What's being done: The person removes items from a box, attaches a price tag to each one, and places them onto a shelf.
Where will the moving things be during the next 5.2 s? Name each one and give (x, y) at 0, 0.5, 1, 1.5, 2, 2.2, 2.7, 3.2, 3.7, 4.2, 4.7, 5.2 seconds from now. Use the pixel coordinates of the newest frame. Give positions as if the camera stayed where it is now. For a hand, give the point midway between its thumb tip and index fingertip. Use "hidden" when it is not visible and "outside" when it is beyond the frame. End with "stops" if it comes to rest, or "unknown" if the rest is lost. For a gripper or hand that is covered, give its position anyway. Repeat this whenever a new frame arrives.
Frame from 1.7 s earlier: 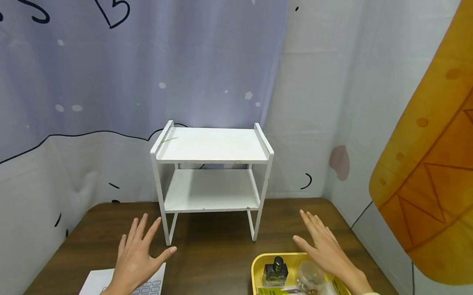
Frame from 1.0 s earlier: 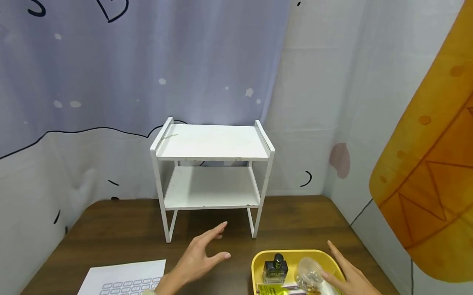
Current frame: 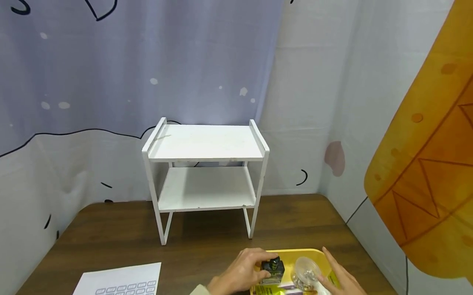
dark blue perfume bottle: (272, 270) (273, 270) (273, 270) (275, 271) (270, 259) (258, 254) (221, 261) (208, 272) stops
white sheet of price labels: (119, 282) (119, 282) (119, 282) (119, 282) (119, 282) (119, 282) (119, 282) (119, 282) (119, 282) (122, 283) (124, 284) (124, 267)
left hand: (271, 262) (273, 264) (274, 262) (275, 261) (268, 249) (256, 243) (220, 249) (208, 260) (186, 253) unknown
right hand: (316, 258) (315, 257) (316, 260) (316, 261) (316, 261) (316, 261) (316, 261) (316, 261) (316, 261) (321, 246) (290, 233) (257, 240)

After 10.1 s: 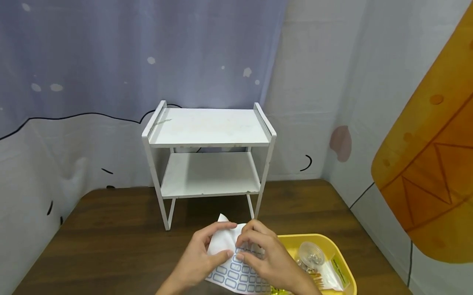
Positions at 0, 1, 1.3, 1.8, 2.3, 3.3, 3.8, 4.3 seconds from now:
white sheet of price labels: (233, 259) (231, 262) (231, 263) (232, 263) (230, 259) (128, 266) (137, 270) (132, 270)
left hand: (234, 238) (229, 239) (229, 239) (228, 238) (214, 235) (113, 250) (107, 262) unknown
right hand: (233, 251) (234, 249) (232, 249) (237, 253) (243, 246) (245, 248) (248, 253) (246, 255)

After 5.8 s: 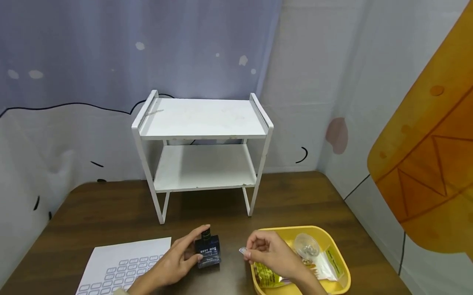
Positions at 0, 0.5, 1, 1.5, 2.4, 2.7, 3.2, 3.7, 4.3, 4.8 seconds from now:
dark blue perfume bottle: (208, 250) (218, 252) (223, 252) (228, 256) stops
small blue-bordered price sticker: (243, 251) (239, 249) (235, 253) (230, 256) (229, 256) stops
left hand: (205, 240) (214, 237) (219, 238) (225, 241) (228, 242) (227, 242) (227, 242) (222, 239) stops
right hand: (242, 252) (237, 249) (233, 247) (230, 254) (230, 253) (228, 252) (229, 251) (232, 245) (230, 257) (229, 257)

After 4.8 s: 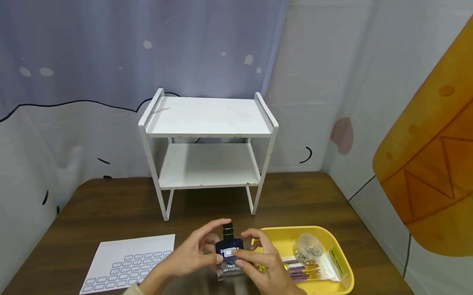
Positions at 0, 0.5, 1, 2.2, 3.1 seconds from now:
dark blue perfume bottle: (230, 254) (228, 252) (228, 250) (220, 250) (216, 230)
small blue-bordered price sticker: (229, 252) (227, 250) (227, 250) (220, 248) (216, 230)
left hand: (224, 238) (222, 235) (222, 234) (215, 232) (213, 217)
right hand: (232, 255) (231, 253) (231, 251) (257, 182) (265, 138)

